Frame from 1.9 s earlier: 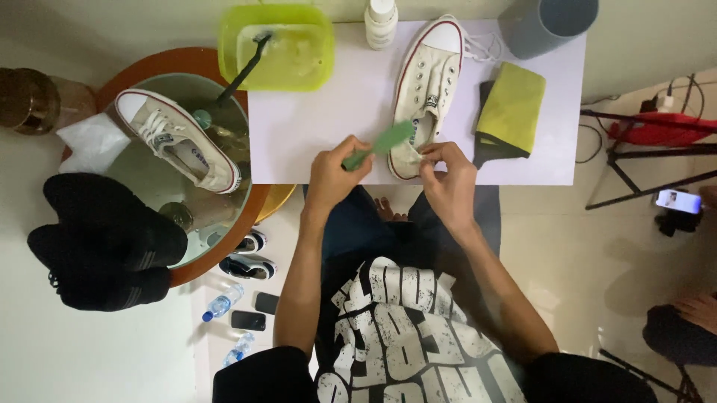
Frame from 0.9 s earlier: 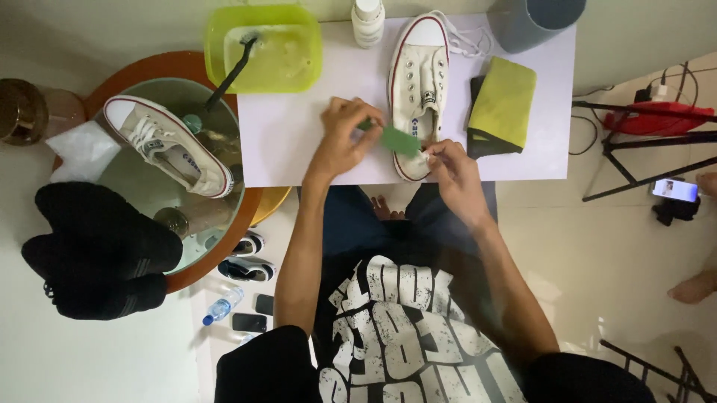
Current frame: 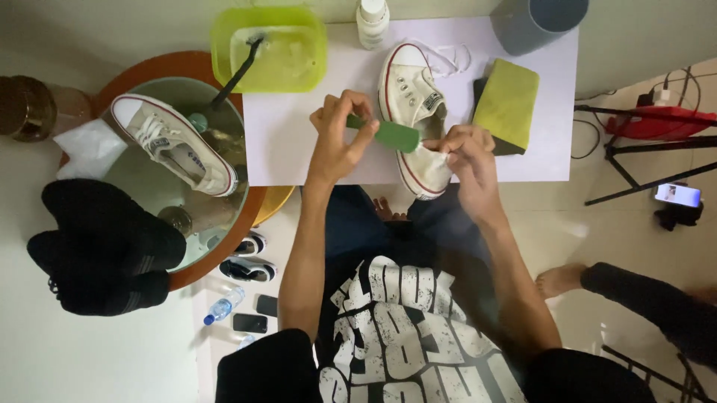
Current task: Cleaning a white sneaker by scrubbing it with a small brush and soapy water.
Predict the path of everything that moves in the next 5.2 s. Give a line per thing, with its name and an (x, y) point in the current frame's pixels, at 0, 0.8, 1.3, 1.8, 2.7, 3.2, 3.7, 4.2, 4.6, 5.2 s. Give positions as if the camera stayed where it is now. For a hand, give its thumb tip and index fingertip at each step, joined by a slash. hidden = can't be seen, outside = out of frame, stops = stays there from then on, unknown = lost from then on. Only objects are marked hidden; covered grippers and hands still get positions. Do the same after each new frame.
white canvas sneaker: (413, 118) (403, 119) (398, 121) (397, 123) (393, 118) (394, 125) stops
green scrub brush: (383, 131) (400, 149) (405, 160) (364, 126) (416, 168) (395, 153) (356, 130) (394, 159) (418, 178) (370, 139)
left hand: (378, 124)/(372, 117) (396, 137)/(386, 117) (402, 145)/(398, 122) (359, 118)/(346, 93) (407, 153)/(402, 127) (390, 142)/(382, 114) (351, 123)/(336, 99) (390, 150)/(381, 120) (412, 167)/(410, 137) (367, 126)/(353, 105)
right hand: (449, 153)/(439, 156) (440, 159)/(429, 163) (439, 159)/(429, 161) (438, 159)/(429, 159) (435, 159)/(427, 163) (440, 163)/(429, 161) (432, 163)/(424, 163) stops

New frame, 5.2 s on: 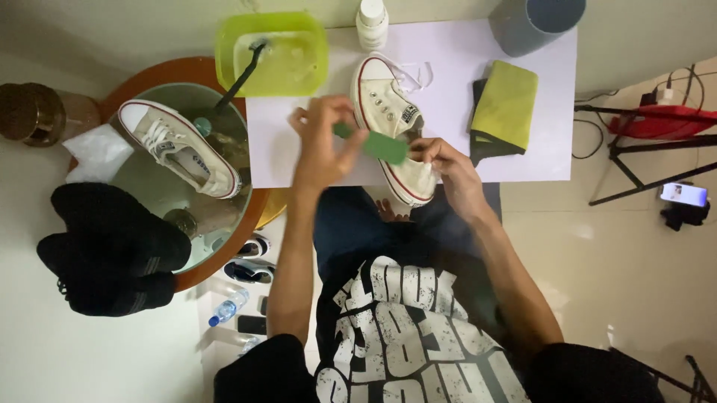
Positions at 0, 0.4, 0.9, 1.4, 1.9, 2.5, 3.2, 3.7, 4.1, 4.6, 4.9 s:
green scrub brush: (371, 142) (383, 150) (289, 92) (274, 68) (288, 65) (289, 66) (286, 71) stops
yellow-green and gray cloth: (504, 109) (504, 109) (504, 109) (504, 109) (504, 109) (499, 106) (375, 156) (393, 166) (398, 179) (376, 203) (340, 175)
left hand: (367, 129)/(354, 109) (378, 136)/(364, 124) (271, 99)/(268, 94) (270, 89)/(264, 67) (291, 76)/(283, 67) (309, 88)/(301, 68) (382, 168)/(366, 123) (383, 172)/(391, 148) (390, 188)/(387, 164) (387, 201)/(379, 187) (346, 163)/(335, 154)
right hand: (435, 164)/(427, 165) (432, 165)/(424, 165) (433, 165)/(423, 166) (407, 171)/(398, 179) (408, 167)/(397, 171) (501, 113)/(525, 86) (405, 151)/(412, 101) (407, 145)/(403, 102) (420, 144)/(409, 107) (416, 140)/(411, 107) (396, 183)/(409, 172)

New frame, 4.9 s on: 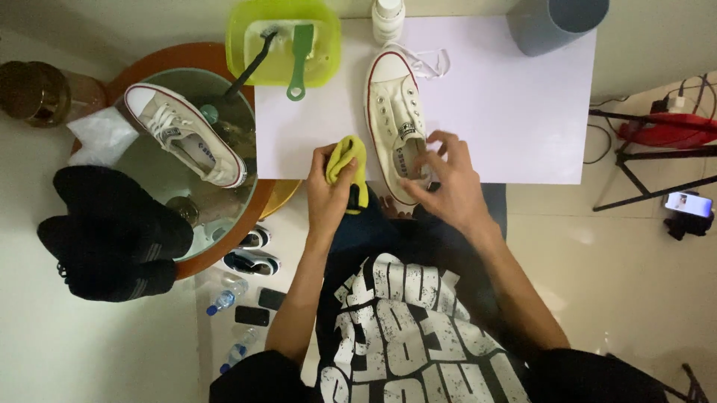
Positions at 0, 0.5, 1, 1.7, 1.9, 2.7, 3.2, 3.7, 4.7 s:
green scrub brush: (299, 62) (299, 62) (299, 62) (299, 62) (299, 62) (299, 62) (299, 62) (299, 62) (290, 48)
yellow-green and gray cloth: (347, 170) (376, 155) (378, 156) (372, 156) (382, 171) (390, 151) (350, 152) (449, 120) (476, 98)
left hand: (353, 157)/(342, 148) (390, 158)/(371, 130) (390, 156)/(372, 129) (379, 158)/(368, 134) (382, 178)/(372, 156) (384, 166)/(385, 136) (352, 161)/(350, 134) (434, 125)/(443, 87) (289, 79)/(283, 48)
right hand: (404, 180)/(417, 169) (426, 182)/(425, 180) (428, 180)/(417, 172) (422, 179)/(407, 170) (414, 179)/(403, 171) (413, 179)/(404, 159) (411, 177)/(402, 151) (434, 127)/(463, 91) (394, 154)/(398, 138)

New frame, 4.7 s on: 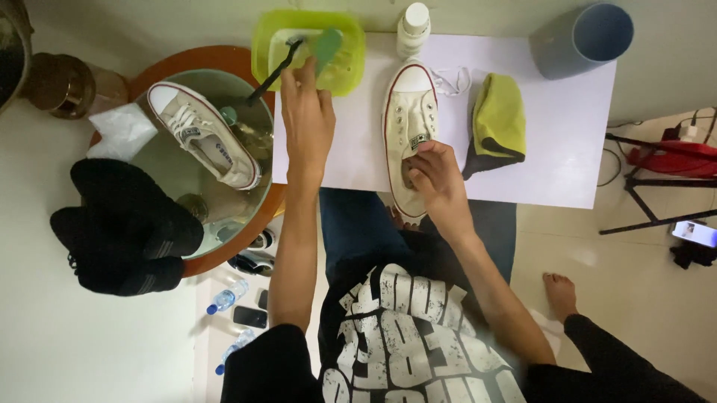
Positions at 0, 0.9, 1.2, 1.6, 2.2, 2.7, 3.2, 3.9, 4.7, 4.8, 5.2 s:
green scrub brush: (320, 58) (387, 138) (396, 150) (386, 140) (388, 136) (406, 115) (399, 115) (400, 100) (385, 145) (382, 173) (396, 89)
left hand: (317, 88)/(314, 58) (382, 159)/(380, 135) (396, 174)/(393, 161) (389, 168)/(385, 153) (385, 165)/(383, 149) (396, 140)/(397, 124) (388, 137)/(389, 126) (390, 120)/(395, 108) (380, 168)/(381, 152) (375, 194)/(376, 187) (388, 114)/(390, 102)
right hand: (415, 169)/(420, 153) (421, 143)/(426, 127) (420, 142)/(424, 113) (419, 143)/(430, 110) (419, 142)/(428, 100) (420, 138)/(432, 96) stops

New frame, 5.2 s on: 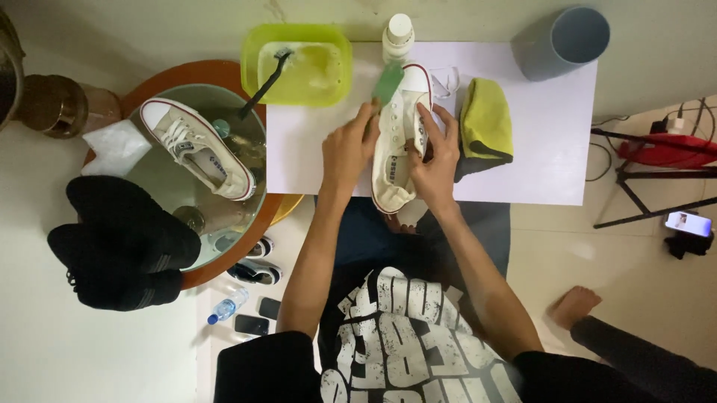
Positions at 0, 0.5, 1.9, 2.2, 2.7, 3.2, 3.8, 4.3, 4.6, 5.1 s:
green scrub brush: (382, 95) (385, 114) (381, 99) (372, 175) (375, 135) (382, 97) (382, 104) (369, 156) (379, 107) (380, 119)
left hand: (375, 120)/(377, 108) (377, 134)/(378, 125) (375, 120)/(377, 111) (369, 196)/(370, 187) (374, 159)/(373, 147) (379, 120)/(380, 106) (378, 127)/(378, 116) (369, 177)/(368, 170) (376, 133)/(378, 121) (376, 142)/(378, 130)

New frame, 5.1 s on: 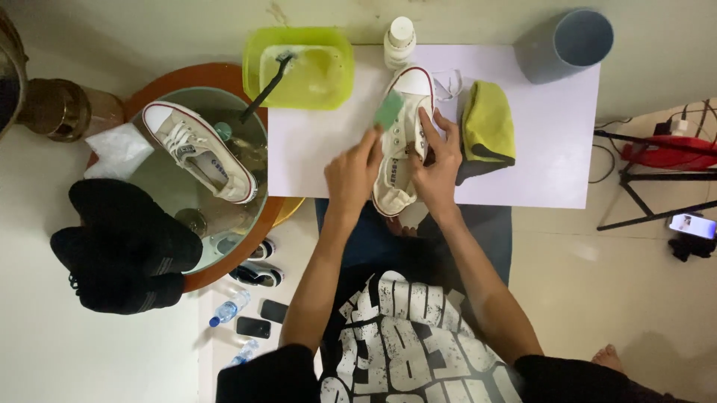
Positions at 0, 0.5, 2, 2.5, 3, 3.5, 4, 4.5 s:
green scrub brush: (382, 121) (381, 174) (387, 103) (383, 156) (330, 101) (312, 93) (304, 76) (309, 86)
left hand: (378, 144)/(380, 131) (375, 195)/(377, 185) (380, 121)/(383, 113) (378, 177)/(379, 166) (332, 122)/(330, 95) (302, 106)/(309, 96) (295, 105)/(289, 90) (304, 113)/(313, 116)

